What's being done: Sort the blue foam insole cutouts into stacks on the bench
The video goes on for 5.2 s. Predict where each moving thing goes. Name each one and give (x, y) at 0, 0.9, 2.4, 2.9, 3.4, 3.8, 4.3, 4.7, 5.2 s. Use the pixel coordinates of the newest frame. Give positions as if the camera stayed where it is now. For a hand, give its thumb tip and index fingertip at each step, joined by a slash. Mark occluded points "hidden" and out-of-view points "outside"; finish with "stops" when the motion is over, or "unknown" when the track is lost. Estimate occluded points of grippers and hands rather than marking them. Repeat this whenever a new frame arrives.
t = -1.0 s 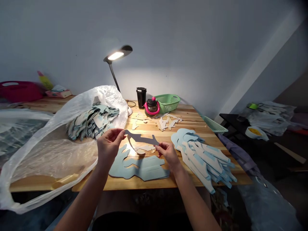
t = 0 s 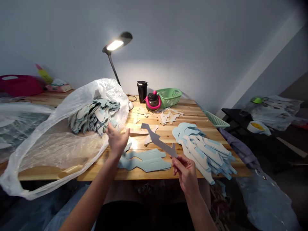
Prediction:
thin pale gray adhesive strip: (159, 141) (144, 182) (142, 186) (142, 175) (149, 167) (152, 163) (153, 162) (152, 162) (149, 164)
left hand: (131, 129)/(120, 123) (149, 196)/(159, 188) (133, 180)/(135, 185) (158, 197)/(156, 191) (155, 176)/(158, 173) (160, 167)/(162, 165) (161, 166)/(163, 165) (161, 167)/(163, 166) (142, 166)/(144, 156)
right hand: (173, 158)/(171, 160) (159, 189)/(159, 193) (151, 197)/(155, 198) (161, 187)/(163, 177) (170, 172)/(170, 162) (173, 167)/(171, 157) (173, 167)/(169, 159) (171, 166)/(166, 164) (164, 164)/(158, 160)

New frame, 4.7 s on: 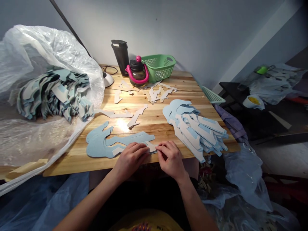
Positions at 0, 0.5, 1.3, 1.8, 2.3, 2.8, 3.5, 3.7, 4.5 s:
thin pale gray adhesive strip: (137, 148) (133, 150) (138, 144) (128, 149) (127, 146) (125, 148) stops
left hand: (147, 152)/(150, 150) (125, 153)/(126, 142) (136, 152)/(142, 153) (117, 146)/(120, 151) (116, 141)/(114, 149) (116, 141)/(114, 148) (116, 141)/(110, 151) (114, 141)/(112, 148) (114, 141)/(109, 148)
right hand: (159, 150)/(153, 149) (151, 148)/(144, 145) (147, 147)/(140, 143) (141, 150)/(138, 145) (137, 150)/(136, 151) (135, 150)/(135, 150) (135, 150)/(134, 149) (135, 148)/(133, 146) (134, 149)/(130, 150)

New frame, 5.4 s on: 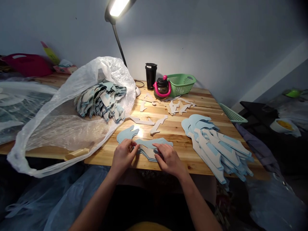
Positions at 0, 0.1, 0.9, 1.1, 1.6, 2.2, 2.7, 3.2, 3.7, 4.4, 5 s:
light blue curved foam cutout: (143, 153) (143, 153) (143, 153) (143, 153) (143, 153) (164, 134) (205, 139) stops
thin pale gray adhesive strip: (147, 151) (148, 151) (148, 152) (148, 152) (148, 152) (170, 141) (209, 145) stops
thin pale gray adhesive strip: (158, 124) (158, 124) (158, 124) (158, 124) (158, 124) (158, 127) (158, 130) (148, 158) (145, 161) (146, 173) (152, 171)
left hand: (140, 144)/(136, 148) (138, 143)/(135, 148) (132, 144)/(125, 136) (134, 163)/(135, 160) (145, 161)/(147, 154) (141, 152)/(143, 149) (153, 138)/(156, 139) (153, 172)/(161, 169) (146, 166)/(147, 169) (150, 186)/(151, 191) (158, 179)/(161, 176)
right hand: (156, 155)/(152, 146) (156, 155)/(152, 146) (152, 158)/(153, 151) (152, 158)/(153, 153) (151, 160)/(153, 142) (180, 148)/(180, 154) (183, 154)/(180, 157) (161, 169)/(157, 171) (158, 172)/(159, 177) (163, 183)/(167, 169) (172, 172)/(172, 164)

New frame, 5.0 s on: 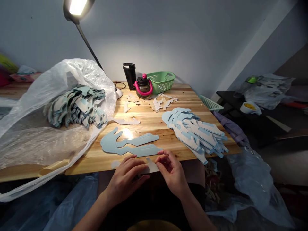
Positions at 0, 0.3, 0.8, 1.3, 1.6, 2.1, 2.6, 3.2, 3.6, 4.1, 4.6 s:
thin pale gray adhesive strip: (137, 166) (139, 149) (143, 147) (143, 148) (144, 147) (136, 150) stops
left hand: (146, 173)/(147, 169) (147, 156)/(150, 155) (152, 152)/(154, 152) (152, 153)/(154, 152) (151, 153)/(154, 151) (129, 151)/(125, 141) (128, 148)/(133, 143) (93, 147)/(92, 143) (104, 147)/(102, 141) (124, 146)/(124, 142) (123, 146)/(123, 144)
right hand: (157, 163)/(157, 156) (167, 151)/(165, 145) (165, 150)/(162, 144) (163, 152)/(159, 153) (161, 148)/(154, 148) (149, 146)/(143, 144) (144, 149)/(139, 141) (142, 150)/(137, 145) stops

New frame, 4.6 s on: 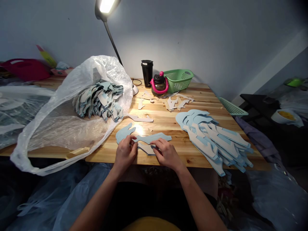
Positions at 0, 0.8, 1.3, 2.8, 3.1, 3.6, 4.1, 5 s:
light blue curved foam cutout: (142, 149) (142, 149) (140, 158) (203, 133) stops
thin pale gray adhesive strip: (146, 148) (143, 146) (144, 157) (208, 139) stops
thin pale gray adhesive strip: (139, 119) (139, 119) (139, 119) (150, 160) (148, 158) (145, 160) (151, 168) (142, 164)
left hand: (136, 142)/(136, 140) (135, 166)/(138, 158) (133, 157)/(136, 148) (154, 165)/(166, 161) (158, 169)/(166, 164) (157, 175)/(167, 172) (163, 178)/(167, 181) (150, 173)/(141, 163)
right hand: (154, 149)/(150, 145) (149, 154)/(145, 150) (147, 165)/(148, 157) (169, 161)/(169, 160) (169, 167)/(169, 170) (167, 175)/(164, 178) (165, 178)/(162, 180) (169, 178)/(170, 169)

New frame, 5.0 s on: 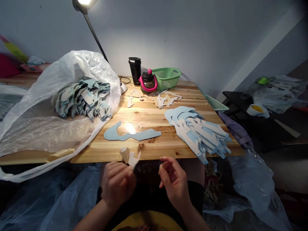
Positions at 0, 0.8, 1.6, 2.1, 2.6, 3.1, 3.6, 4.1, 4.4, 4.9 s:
light blue curved foam cutout: (132, 136) (132, 136) (132, 136) (132, 136) (132, 136) (132, 136) (132, 136) (127, 135) (126, 136) (124, 139)
thin pale gray adhesive strip: (132, 160) (136, 143) (141, 139) (141, 140) (141, 140) (141, 141) (142, 141) (138, 140) stops
left hand: (138, 166)/(130, 158) (142, 146)/(144, 144) (146, 143)/(149, 141) (147, 143)/(149, 141) (148, 143)/(150, 142) (147, 144)/(149, 144) (142, 144)/(145, 137) (145, 145)/(151, 143) (145, 145)/(151, 142) (144, 144)/(147, 144)
right hand: (158, 170)/(159, 162) (158, 141)/(159, 133) (162, 144)/(159, 134) (162, 144)/(159, 135) (161, 145)/(156, 143) (154, 140)/(150, 137) (159, 141)/(154, 136) (159, 145)/(152, 138) (159, 145)/(151, 138) (159, 145)/(155, 136)

